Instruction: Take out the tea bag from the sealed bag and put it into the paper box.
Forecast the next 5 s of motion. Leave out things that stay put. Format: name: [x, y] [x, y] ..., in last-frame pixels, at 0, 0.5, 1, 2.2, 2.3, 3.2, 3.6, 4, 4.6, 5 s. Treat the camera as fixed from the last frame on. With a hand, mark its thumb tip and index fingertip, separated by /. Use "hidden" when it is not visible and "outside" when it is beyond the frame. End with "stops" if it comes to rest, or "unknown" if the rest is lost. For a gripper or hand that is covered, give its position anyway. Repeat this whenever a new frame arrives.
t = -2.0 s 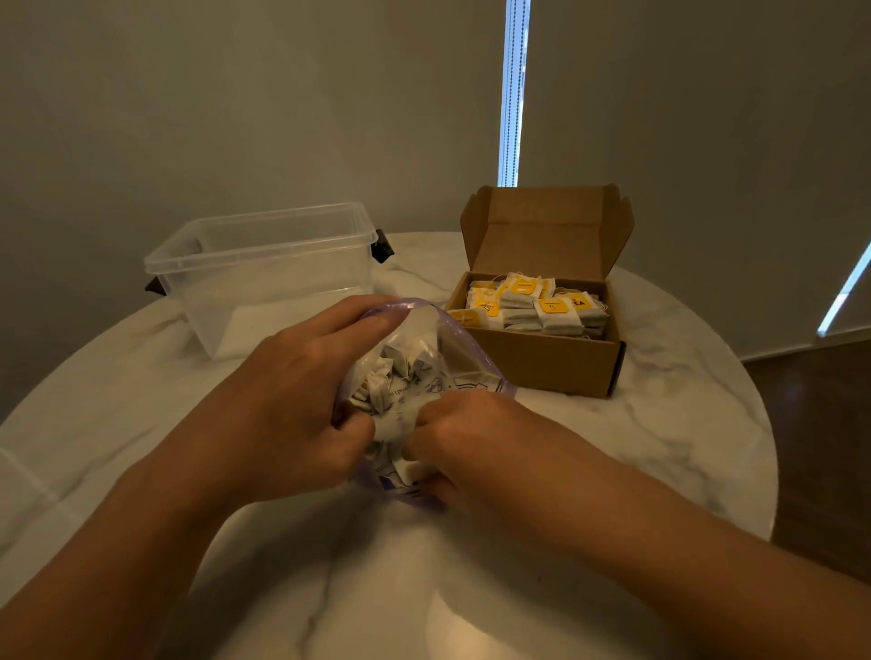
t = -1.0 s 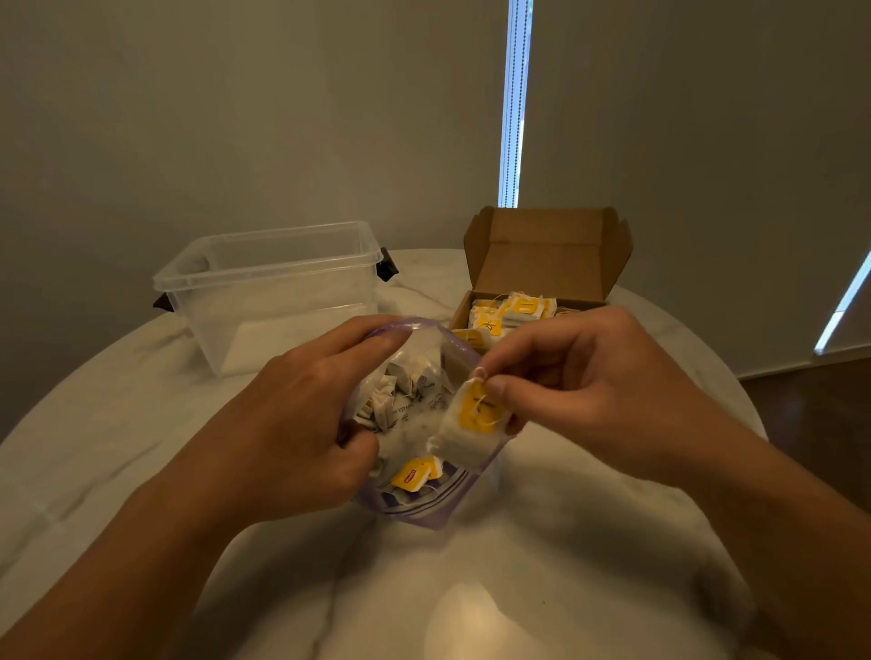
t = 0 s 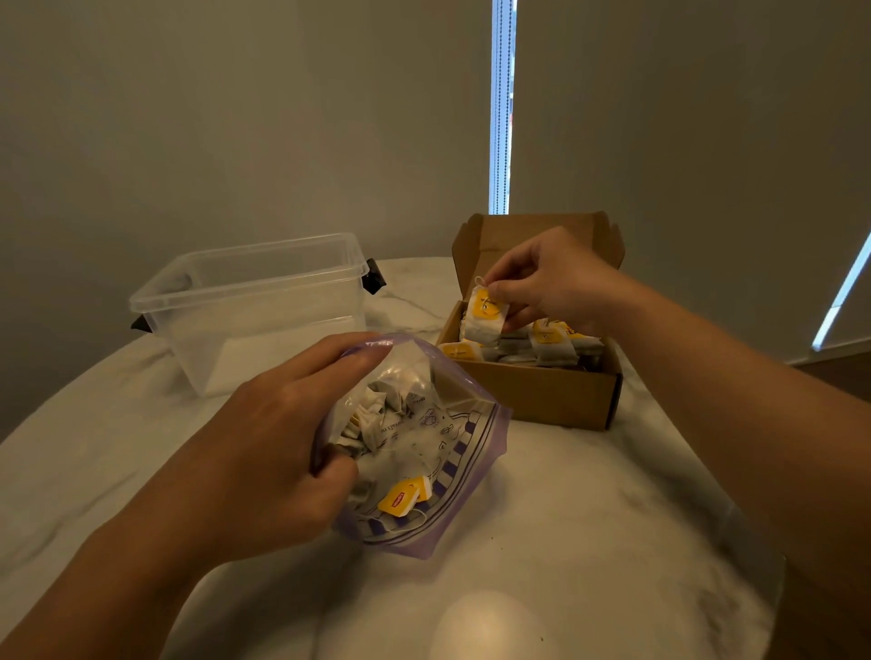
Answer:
clear zip bag with purple seal: [411, 442] [410, 439] [388, 432] [389, 436] [389, 438] [406, 442] [406, 442] [398, 425] [385, 400] [397, 405]
tea bag with yellow tag: [483, 313] [475, 329] stops
tea bag with yellow tag: hidden hidden hidden [410, 470] [425, 449] [568, 214] [500, 329] [497, 356] stops
left hand: [357, 450]/[412, 349] [342, 461]/[410, 358] [348, 448]/[401, 341] [343, 443]/[392, 335] [342, 442]/[392, 337] [344, 459]/[402, 356] [343, 442]/[401, 340] [346, 440]/[388, 326] [342, 431]/[377, 313] [339, 428]/[376, 313]
right hand: [489, 292]/[481, 288] [495, 273]/[488, 269] [380, 478]/[357, 462] [427, 452]/[414, 430] [444, 436]/[431, 413] [585, 217]/[586, 208] [511, 326]/[513, 314] [524, 289]/[524, 281] [376, 408]/[368, 397] [352, 418]/[361, 391]

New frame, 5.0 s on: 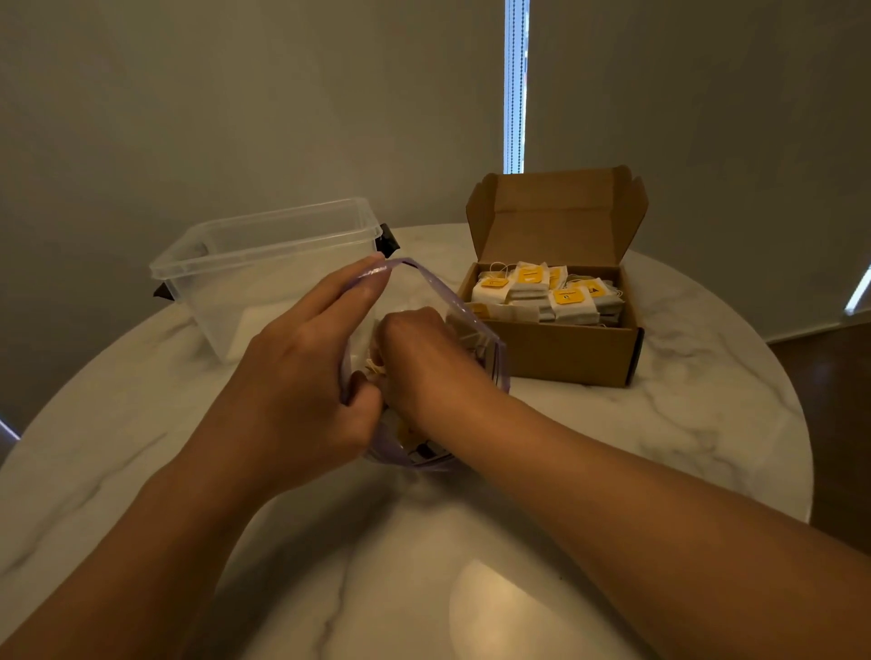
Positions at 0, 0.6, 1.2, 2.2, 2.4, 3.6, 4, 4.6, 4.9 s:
clear zip bag with purple seal: [415, 361] [407, 362] [408, 366] [424, 372] [422, 373] [416, 365] [413, 365] [426, 376] [433, 375]
tea bag with yellow tag: hidden [394, 382] [395, 380] [542, 266] [534, 280] stops
tea bag with yellow tag: hidden hidden hidden hidden hidden hidden hidden [491, 355] [587, 225]
left hand: [359, 383]/[391, 269] [365, 390]/[392, 280] [369, 396]/[409, 280] [367, 385]/[406, 271] [367, 382]/[403, 271] [370, 394]/[407, 275] [375, 395]/[410, 278] stops
right hand: [371, 377]/[379, 351] [405, 405]/[395, 375] [411, 391]/[404, 373] [553, 266]/[552, 254] [540, 276]/[543, 266] [373, 363]/[382, 347] [392, 366]/[391, 357] [517, 348]/[510, 343] [607, 221]/[603, 224]

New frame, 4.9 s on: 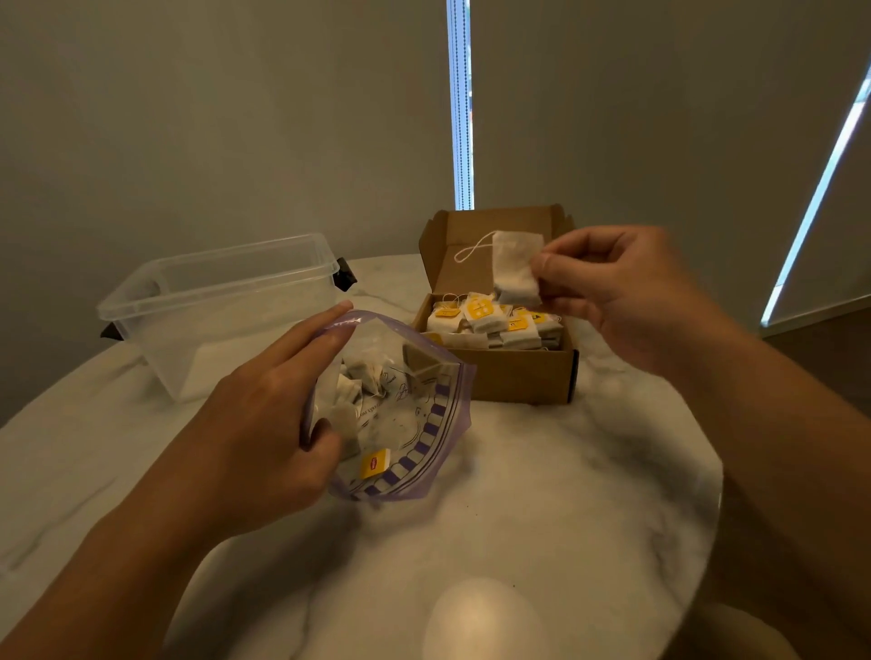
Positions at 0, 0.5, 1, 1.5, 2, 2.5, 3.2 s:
clear zip bag with purple seal: [389, 404] [388, 406] [383, 405] [359, 402] [358, 398] [370, 410] [377, 411]
tea bag with yellow tag: [517, 267] [518, 313] [532, 333] stops
tea bag with yellow tag: hidden hidden hidden hidden hidden [461, 378] [442, 316]
left hand: [338, 427]/[363, 316] [339, 429]/[366, 319] [328, 428]/[363, 314] [321, 433]/[363, 316] [307, 432]/[351, 315] [317, 428]/[351, 316] [322, 427]/[359, 316]
right hand: [536, 261]/[534, 263] [535, 305]/[537, 304] [523, 281]/[521, 279] [337, 414]/[327, 391] [340, 417]/[329, 408] [476, 373]/[462, 352] [444, 300]/[440, 289]

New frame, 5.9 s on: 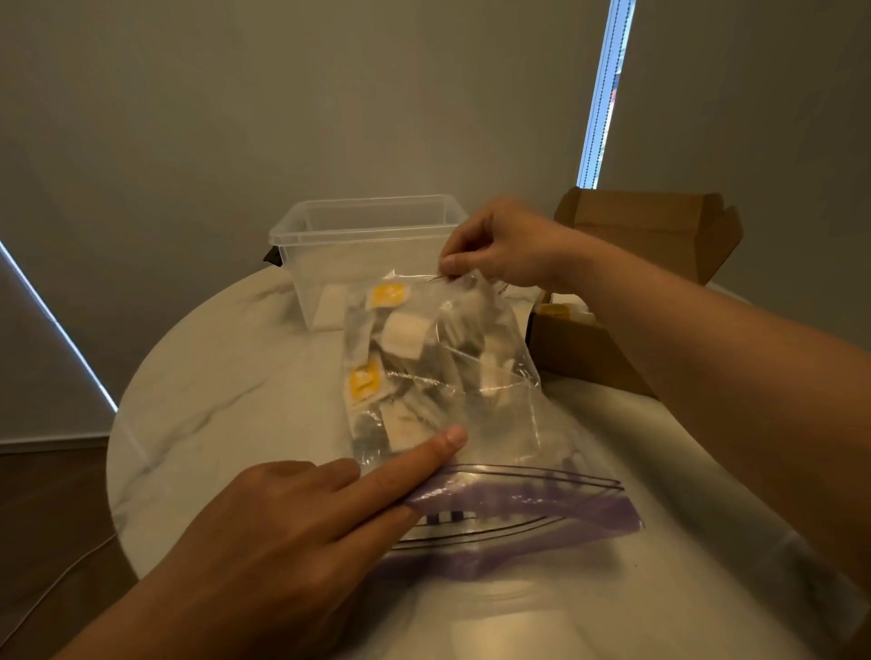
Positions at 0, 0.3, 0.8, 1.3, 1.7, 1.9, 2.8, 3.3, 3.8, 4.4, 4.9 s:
clear zip bag with purple seal: [456, 422] [457, 403] [458, 398] [472, 429] [509, 428] [520, 413] [535, 398] [534, 398] [539, 397] [542, 396] [549, 393]
tea bag with yellow tag: hidden hidden hidden hidden [583, 420] [583, 420] [585, 389] [590, 391] [667, 366] [608, 226] [609, 278]
left hand: [409, 507]/[436, 465] [407, 508]/[438, 473] [414, 514]/[444, 467] [387, 517]/[455, 452] [456, 497]/[525, 384] [472, 448]/[532, 338] [519, 426]/[564, 333] [510, 419]/[549, 328] [497, 413]/[538, 319] [493, 415]/[535, 311] [506, 416]/[548, 319]
right hand: [444, 259]/[438, 263] [445, 236]/[439, 238] [459, 227]/[453, 226] [466, 256]/[462, 256] [557, 243]/[549, 244] [615, 257]/[602, 257] [583, 380]/[579, 373] [590, 391]/[586, 384] [700, 354]/[695, 338] [625, 211]/[630, 202] [623, 262]/[620, 254]

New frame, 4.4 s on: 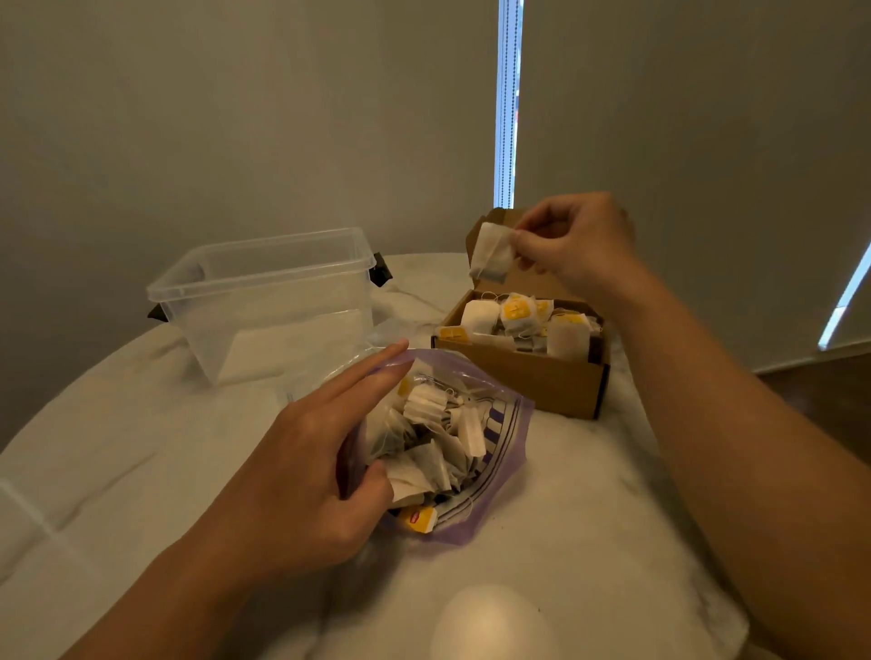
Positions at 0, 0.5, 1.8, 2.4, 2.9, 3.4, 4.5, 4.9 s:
clear zip bag with purple seal: [433, 438] [437, 436] [434, 427] [420, 430] [423, 416] [326, 448] [367, 431] [379, 415]
tea bag with yellow tag: [493, 253] [508, 301] hidden [501, 306] [501, 306] hidden hidden hidden
tea bag with yellow tag: [470, 430] [470, 430] [470, 430] [464, 414] [458, 397] [513, 284] [510, 290] [507, 298]
left hand: [386, 466]/[417, 350] [396, 467]/[430, 358] [396, 439]/[418, 339] [410, 443]/[432, 349] [373, 441]/[407, 337] [257, 465]/[314, 352] [339, 449]/[371, 353] [355, 417]/[385, 323]
right hand: [509, 236]/[511, 228] [520, 283]/[517, 276] [450, 371]/[439, 357] [447, 414]/[439, 411] [467, 380]/[463, 375] [523, 272]/[523, 269] [516, 269]/[513, 260] [505, 290]/[503, 274]

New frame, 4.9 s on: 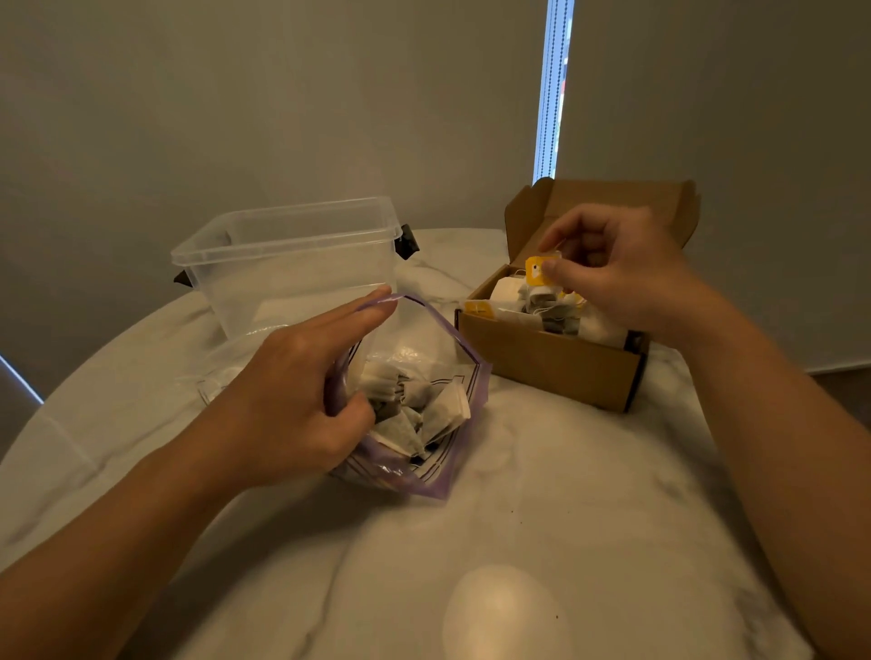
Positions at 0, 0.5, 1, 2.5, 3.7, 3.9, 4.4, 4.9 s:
clear zip bag with purple seal: [395, 395] [392, 398] [382, 402] [383, 402] [375, 396] [375, 397] [393, 397] [392, 398]
tea bag with yellow tag: [397, 433] [397, 433] [397, 433] [397, 433] [392, 421] [391, 419] [515, 270] [580, 268]
left hand: [369, 395]/[406, 297] [354, 419]/[398, 314] [353, 419]/[391, 311] [357, 411]/[385, 305] [357, 414]/[388, 306] [354, 418]/[389, 311] [359, 423]/[398, 315] [350, 424]/[400, 321]
right hand: [540, 266]/[539, 248] [537, 242]/[536, 236] [445, 432]/[418, 416] [450, 395]/[420, 380] [387, 440]/[373, 436] [404, 404]/[390, 398] [541, 271]/[535, 265] [590, 269]/[596, 262]

